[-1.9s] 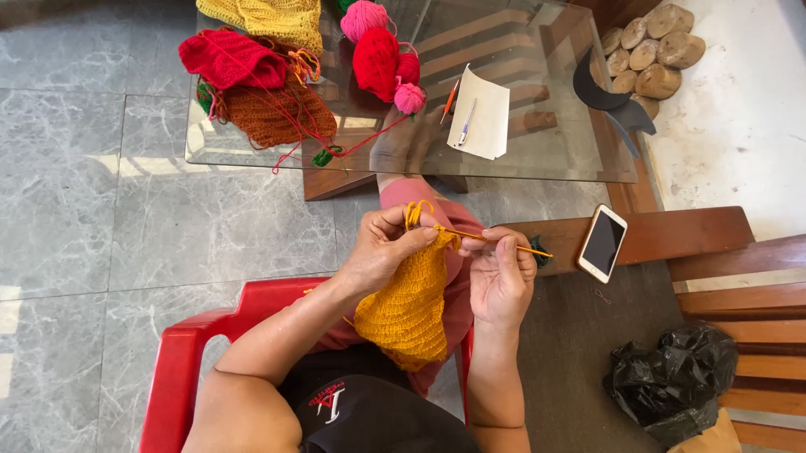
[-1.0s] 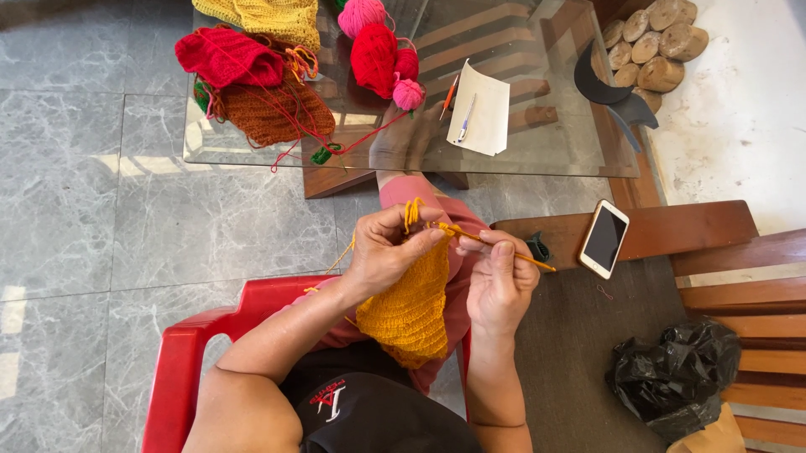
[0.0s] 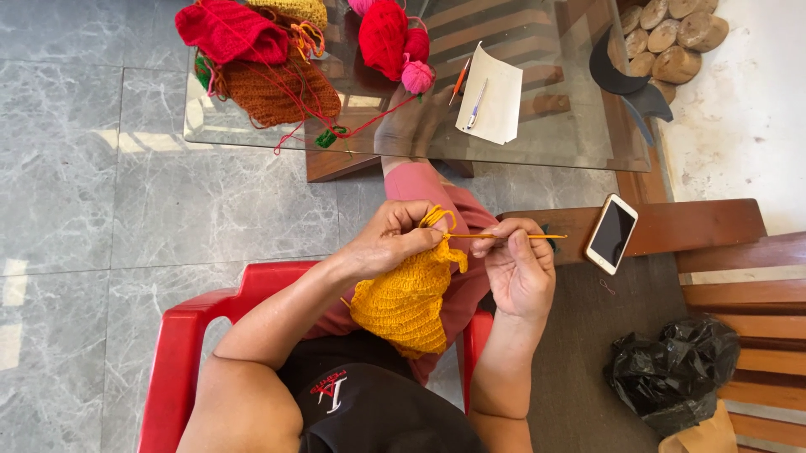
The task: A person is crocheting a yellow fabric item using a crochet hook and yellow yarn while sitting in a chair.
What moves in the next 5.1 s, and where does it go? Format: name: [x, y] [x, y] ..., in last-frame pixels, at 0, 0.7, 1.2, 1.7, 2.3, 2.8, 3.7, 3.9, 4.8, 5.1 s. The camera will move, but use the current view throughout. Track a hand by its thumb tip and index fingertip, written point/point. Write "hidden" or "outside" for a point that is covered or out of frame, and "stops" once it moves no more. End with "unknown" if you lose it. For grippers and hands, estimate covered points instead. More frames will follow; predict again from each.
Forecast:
yellow crocheted fabric: [404, 297] [399, 301] [415, 302] [422, 299] [418, 303] [408, 300] [405, 304] [405, 304] [418, 295] [420, 288]
golden crochet hook: [506, 237] [517, 250] [500, 239] [517, 236] [515, 242] [532, 243] [528, 249] [525, 251] [484, 257] [479, 256]
left hand: [440, 235]/[440, 239] [443, 255]/[441, 261] [484, 257]/[472, 179] [464, 247]/[449, 163] [464, 256]/[473, 196] [455, 255]/[474, 199] [453, 258]/[471, 201] [447, 256]/[468, 200] [438, 224]/[452, 195] [446, 216]/[442, 177]
right hand: [521, 235]/[499, 234] [529, 246]/[508, 254] [517, 232]/[494, 235] [536, 236]/[512, 232] [541, 244]/[523, 237] [545, 242]/[522, 239] [539, 245]/[517, 243] [529, 248]/[508, 245] [469, 244]/[462, 231] [465, 245]/[460, 229]

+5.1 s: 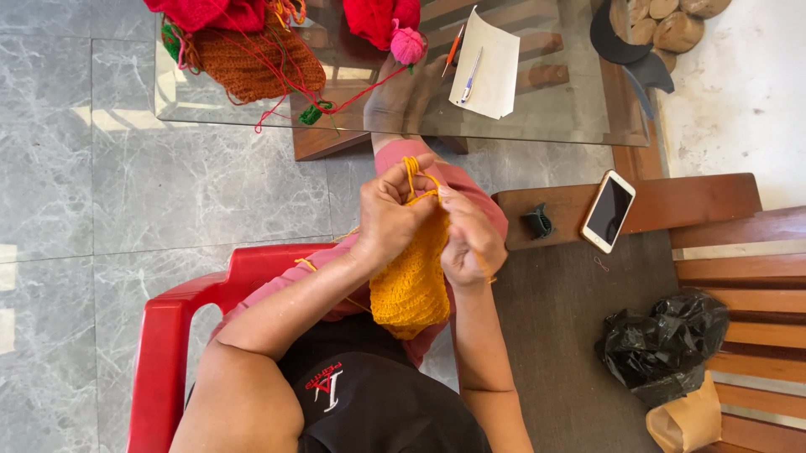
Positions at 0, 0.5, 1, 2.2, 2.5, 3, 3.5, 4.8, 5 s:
yellow crocheted fabric: [411, 274] [401, 278] [409, 281] [409, 284] [403, 280] [413, 284] [428, 278] [425, 292] [422, 288]
golden crochet hook: [471, 242] [503, 206] [492, 205] [487, 262] [509, 267] [490, 224] [519, 240] [511, 256] [531, 264]
left hand: [438, 198]/[433, 157] [447, 225]/[447, 162] [453, 238]/[446, 145] [449, 227]/[457, 174] [448, 224]/[452, 177] [467, 236]/[464, 195] [439, 191]/[423, 188] [482, 247]/[478, 159] [474, 244]/[477, 169]
right hand: [457, 231]/[452, 214] [518, 202]/[495, 200] [504, 202]/[483, 203] [468, 257]/[462, 233] [510, 278]/[493, 254] [501, 224]/[476, 218] [539, 234]/[509, 237] [498, 256]/[489, 235] [534, 269]/[511, 246]

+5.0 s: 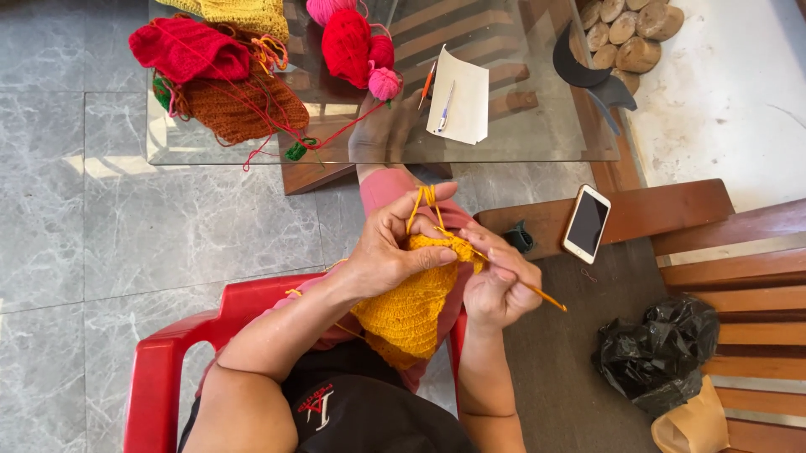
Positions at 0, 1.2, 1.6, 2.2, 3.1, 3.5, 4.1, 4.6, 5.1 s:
yellow crocheted fabric: [407, 305] [406, 316] [411, 324] [407, 321] [399, 317] [417, 323] [432, 316] [412, 313] [399, 314]
golden crochet hook: [508, 273] [488, 260] [479, 271] [523, 279] [527, 310] [511, 268] [523, 302] [518, 260] [521, 265]
left hand: [453, 259]/[450, 188] [465, 279]/[454, 187] [468, 275]/[433, 170] [458, 276]/[423, 164] [430, 272]/[455, 203] [476, 263]/[457, 183] [459, 275]/[463, 190] [459, 277]/[466, 203] [441, 269]/[462, 215]
right hand: [510, 278]/[488, 258] [500, 262]/[479, 257] [469, 279]/[470, 263] [534, 285]/[508, 267] [540, 322]/[512, 302] [519, 273]/[496, 260] [517, 288]/[505, 277] [547, 265]/[521, 257] [541, 270]/[519, 264]

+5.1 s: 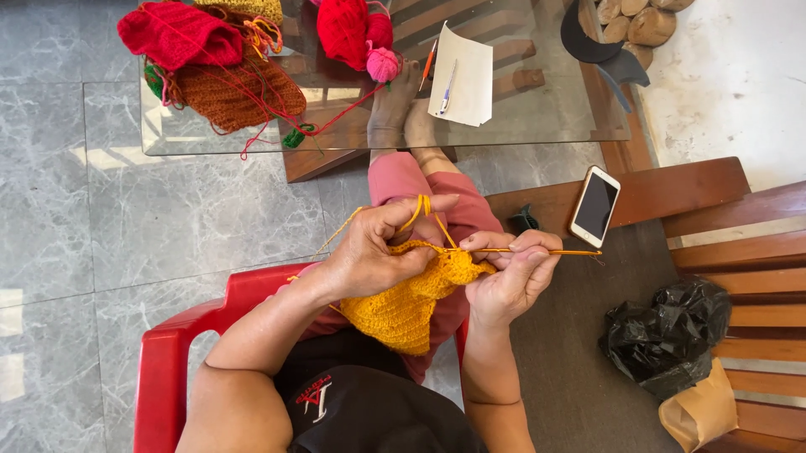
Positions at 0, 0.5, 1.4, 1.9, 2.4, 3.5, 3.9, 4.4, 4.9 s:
yellow crocheted fabric: [401, 302] [398, 301] [394, 295] [403, 301] [402, 310] [401, 303] [433, 302] [418, 265] [411, 278]
golden crochet hook: [526, 250] [518, 264] [520, 272] [512, 248] [479, 258] [491, 252] [528, 278] [501, 190] [473, 209]
left hand: [443, 255]/[463, 199] [433, 252]/[455, 210] [431, 231]/[440, 216] [452, 247]/[432, 155] [468, 260]/[433, 149] [454, 255]/[443, 161] [438, 293]/[477, 255] [427, 205]/[447, 118] [458, 208]/[427, 134]
right hand: [547, 255]/[524, 249] [517, 265]/[495, 258] [535, 285]/[516, 270] [535, 255]/[506, 244] [459, 265]/[467, 250] [501, 252]/[480, 242] [540, 280]/[525, 284] [517, 186]/[502, 190] [458, 209]/[461, 197]

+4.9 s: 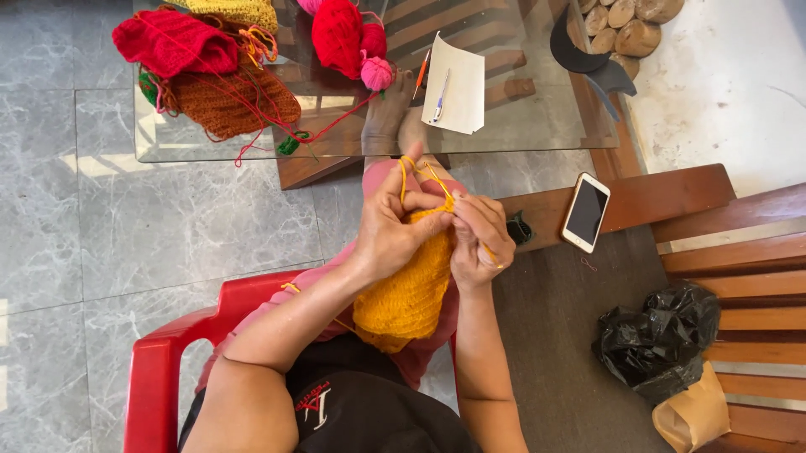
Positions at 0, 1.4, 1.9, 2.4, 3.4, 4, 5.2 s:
yellow crocheted fabric: [405, 287] [399, 305] [396, 297] [385, 302] [432, 282] [419, 293] [404, 302]
golden crochet hook: [466, 218] [501, 252] [513, 262] [512, 267] [519, 231] [504, 269] [463, 257]
left hand: [452, 217]/[421, 144] [449, 243]/[424, 157] [436, 237]/[435, 172] [434, 258]/[457, 191] [417, 230]/[399, 239] [457, 260]/[410, 146] [448, 244]/[405, 149]
right hand: [452, 218]/[455, 206] [506, 255]/[486, 243] [525, 268]/[502, 253] [524, 272]/[502, 260] [538, 224]/[525, 233] [486, 248]/[486, 236] [447, 262]/[454, 249]

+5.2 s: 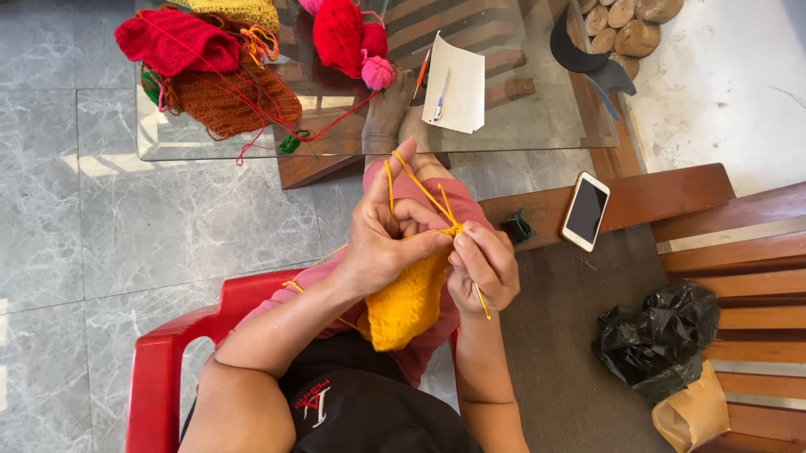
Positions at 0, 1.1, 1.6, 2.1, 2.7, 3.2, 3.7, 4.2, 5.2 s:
yellow crocheted fabric: [405, 297] [397, 299] [395, 298] [398, 300] [394, 297] [395, 302] [404, 279] [400, 311] [384, 298]
golden crochet hook: [465, 253] [471, 245] [476, 238] [475, 243] [514, 262] [482, 240] [499, 234] [479, 265] [509, 274]
left hand: [449, 240]/[407, 145] [452, 247]/[439, 162] [452, 248]/[423, 146] [452, 243]/[424, 154] [440, 247]/[440, 174] [453, 259]/[449, 179] [401, 218]/[427, 187] [464, 248]/[438, 169] [431, 235]/[440, 171]
right hand: [449, 258]/[455, 245] [464, 243]/[461, 230] [484, 246]/[468, 229] [471, 249]/[461, 231] [524, 268]/[503, 255] [500, 241]/[483, 236] [522, 233]/[503, 231] [457, 250]/[462, 240] [519, 281]/[502, 265]

